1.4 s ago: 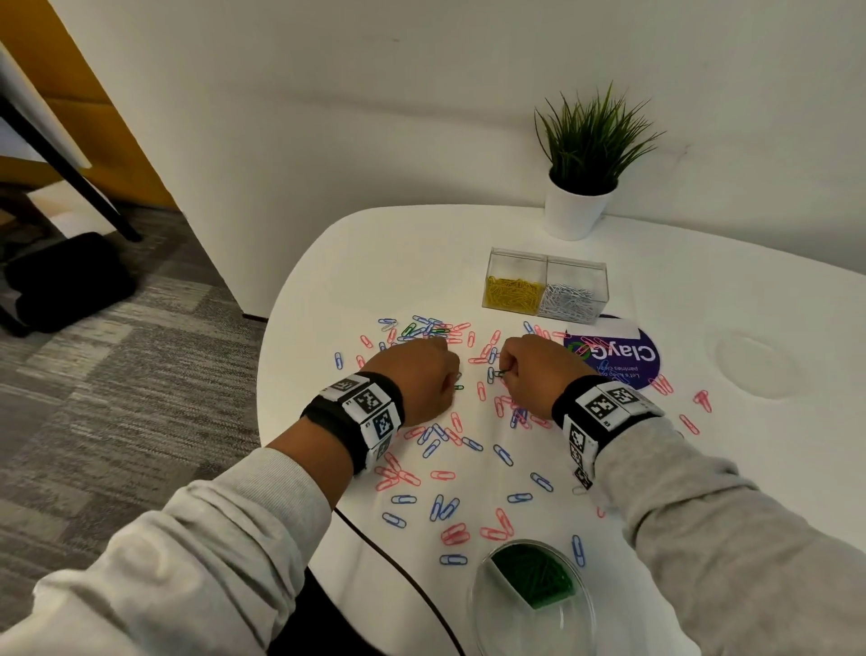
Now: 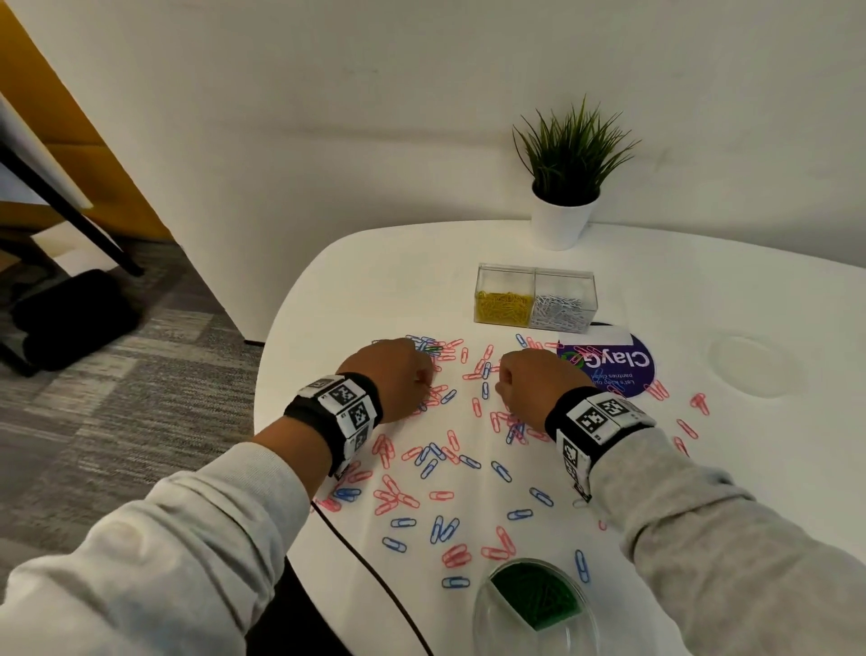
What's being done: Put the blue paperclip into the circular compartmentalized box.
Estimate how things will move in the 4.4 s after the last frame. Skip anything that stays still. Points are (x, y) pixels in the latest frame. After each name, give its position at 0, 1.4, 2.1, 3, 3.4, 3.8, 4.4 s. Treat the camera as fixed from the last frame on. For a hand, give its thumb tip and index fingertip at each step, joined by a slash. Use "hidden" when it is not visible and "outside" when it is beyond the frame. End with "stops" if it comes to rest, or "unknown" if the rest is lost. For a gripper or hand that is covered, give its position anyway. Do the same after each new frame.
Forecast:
bunch of green paperclips: hidden hidden hidden (338, 355) (348, 367) (385, 371) hidden
left hand: (423, 380)/(427, 385) (365, 352)/(366, 361) (406, 338)/(392, 336) (352, 338)/(368, 337) (358, 357)/(377, 348) (390, 359)/(419, 357) (453, 524)/(499, 523)
right hand: (497, 378)/(506, 382) (443, 338)/(441, 346) (422, 348)/(432, 350) (430, 360)/(421, 356) (438, 364)/(444, 356) (504, 431)/(515, 431) (557, 582)/(524, 545)

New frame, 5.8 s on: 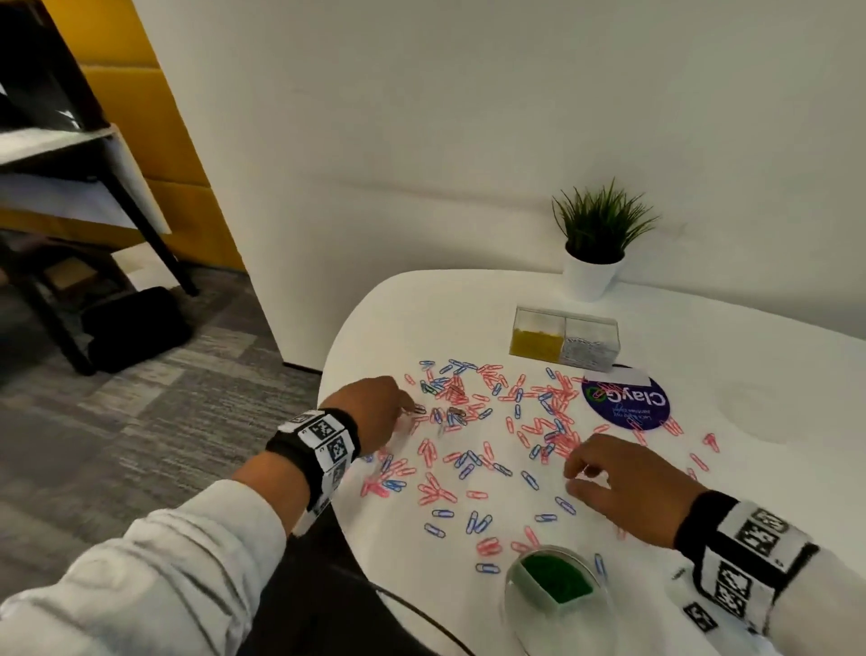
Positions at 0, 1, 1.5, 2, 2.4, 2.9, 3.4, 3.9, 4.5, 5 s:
left hand: (392, 408)/(417, 405) (415, 384)/(430, 386) (423, 389)/(432, 386) (430, 372)/(416, 388) (426, 395)/(459, 386) (447, 401)/(454, 398) (439, 399)/(435, 403) (440, 402)/(436, 405) (431, 363)/(428, 370) (544, 554)/(546, 563)
right hand: (560, 480)/(559, 474) (476, 398)/(480, 400) (492, 385)/(486, 385) (483, 398)/(489, 400) (488, 400)/(494, 405) (493, 398)/(491, 400) (492, 384)/(479, 379) (493, 388)/(478, 387) (549, 433)/(541, 431) (629, 531)/(613, 527)

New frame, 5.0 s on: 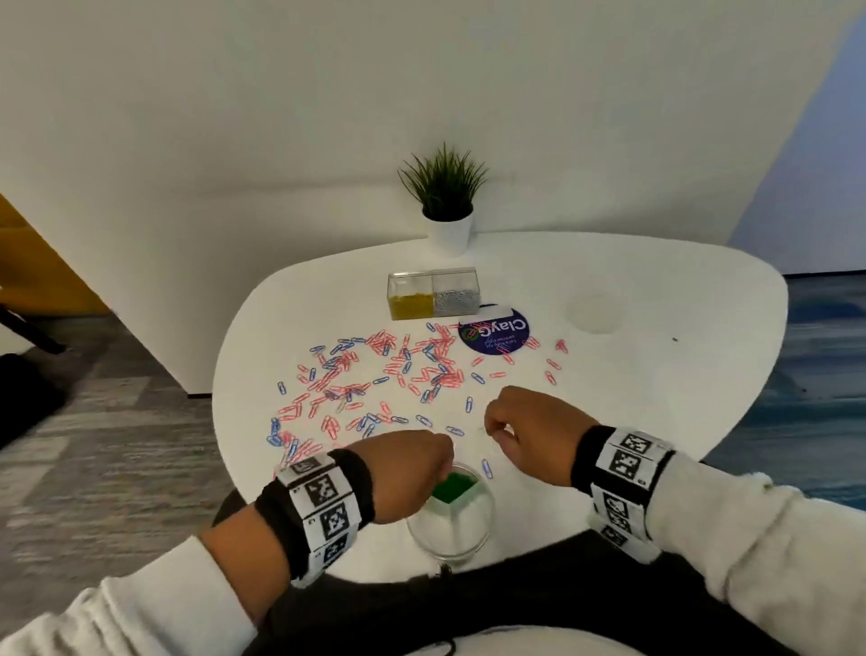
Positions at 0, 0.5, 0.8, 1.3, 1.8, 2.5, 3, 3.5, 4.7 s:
left hand: (431, 471)/(435, 478) (439, 454)/(453, 445) (341, 446)/(345, 443) (353, 486)/(350, 483) (337, 454)/(346, 463) (351, 460)/(353, 459) (333, 413)/(330, 433) (389, 466)/(372, 466) (439, 474)/(457, 477)
right hand: (495, 431)/(486, 433) (508, 470)/(506, 461) (497, 413)/(484, 412) (456, 424)/(453, 415) (534, 376)/(524, 368) (455, 328)/(456, 330) (498, 302)/(498, 307) (457, 410)/(457, 412) (492, 472)/(464, 481)

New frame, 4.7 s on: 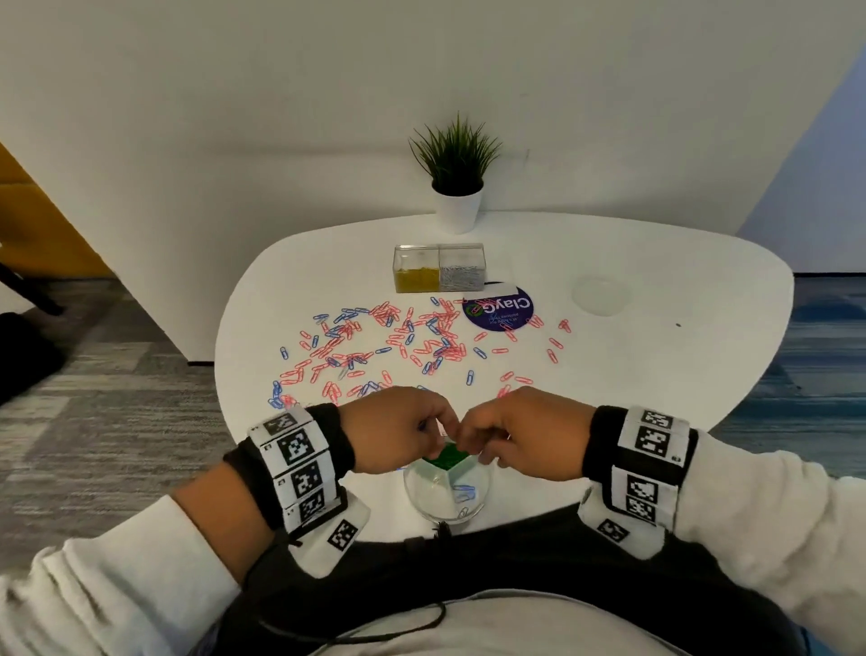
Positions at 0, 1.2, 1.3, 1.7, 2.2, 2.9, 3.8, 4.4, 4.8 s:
left hand: (440, 438)/(457, 442) (373, 428)/(355, 432) (365, 422)/(360, 424) (364, 400)/(350, 415) (398, 462)/(388, 455) (418, 391)/(389, 415) (471, 467)/(498, 473) (259, 414)/(250, 420) (314, 424)/(311, 415)
right hand: (492, 440)/(464, 447) (502, 337)/(503, 342) (487, 341)/(495, 346) (475, 331)/(479, 336) (415, 391)/(428, 384) (460, 472)/(458, 471) (481, 496)/(472, 443) (470, 408)/(461, 403) (437, 369)/(418, 354)

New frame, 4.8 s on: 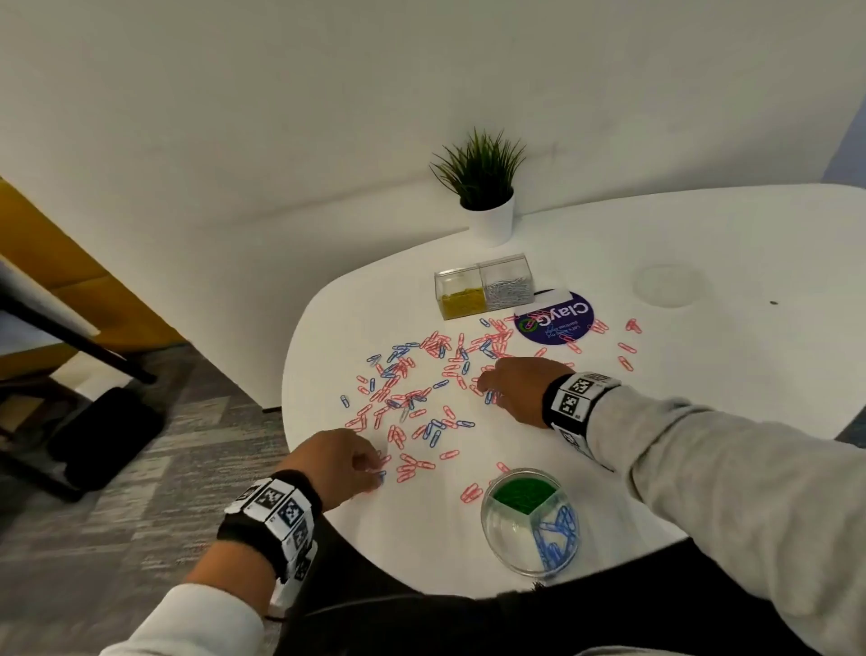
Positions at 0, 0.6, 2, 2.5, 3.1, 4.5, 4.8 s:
left hand: (383, 474)/(379, 465) (353, 438)/(361, 429) (391, 467)/(387, 470) (400, 479)/(385, 478) (347, 447)/(350, 449) (353, 429)/(351, 442) (366, 447)/(368, 447)
right hand: (499, 398)/(477, 384) (525, 379)/(509, 354) (471, 413)/(479, 404) (425, 425)/(436, 411) (441, 420)/(453, 412) (421, 419)/(428, 417) (435, 423)/(445, 420)

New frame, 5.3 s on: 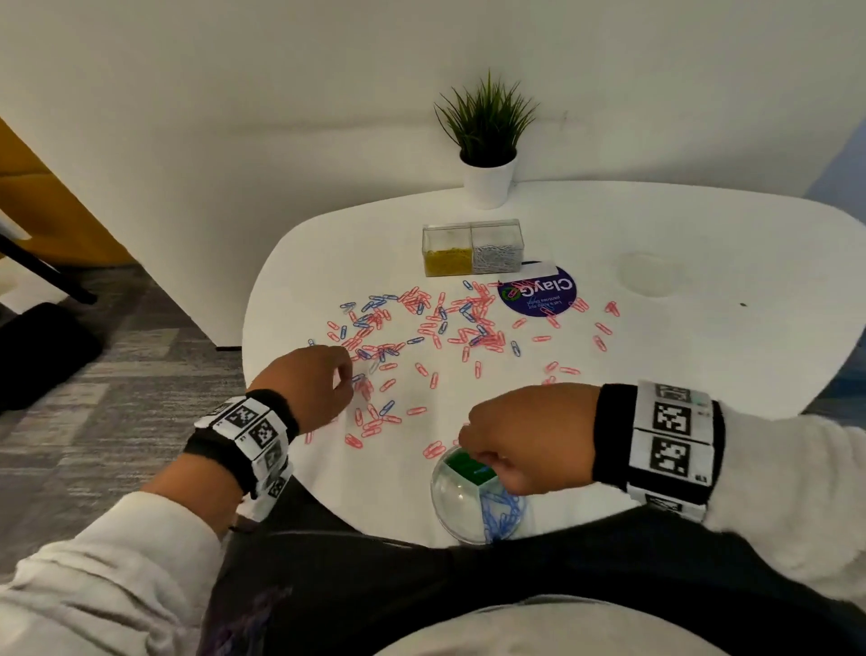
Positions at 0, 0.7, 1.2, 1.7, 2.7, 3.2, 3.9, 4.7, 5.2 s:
round clear compartment box: (478, 498) (478, 498) (509, 511) (503, 366) (497, 379) (501, 380) (524, 400) (571, 431) (571, 431)
left hand: (353, 379)/(351, 383) (485, 475)/(485, 478) (523, 488)/(538, 472) (395, 366)/(402, 366) (364, 391)/(362, 395) (393, 386)/(391, 394) (405, 355)/(407, 353) (312, 408)/(304, 411) (313, 395)/(302, 400)
right hand: (496, 468)/(496, 465) (528, 474)/(505, 440) (512, 539)/(476, 394) (513, 405)/(508, 323) (508, 334)/(511, 325) (508, 414)/(499, 351) (536, 447)/(507, 332) (391, 350)/(382, 356) (370, 359)/(370, 358)

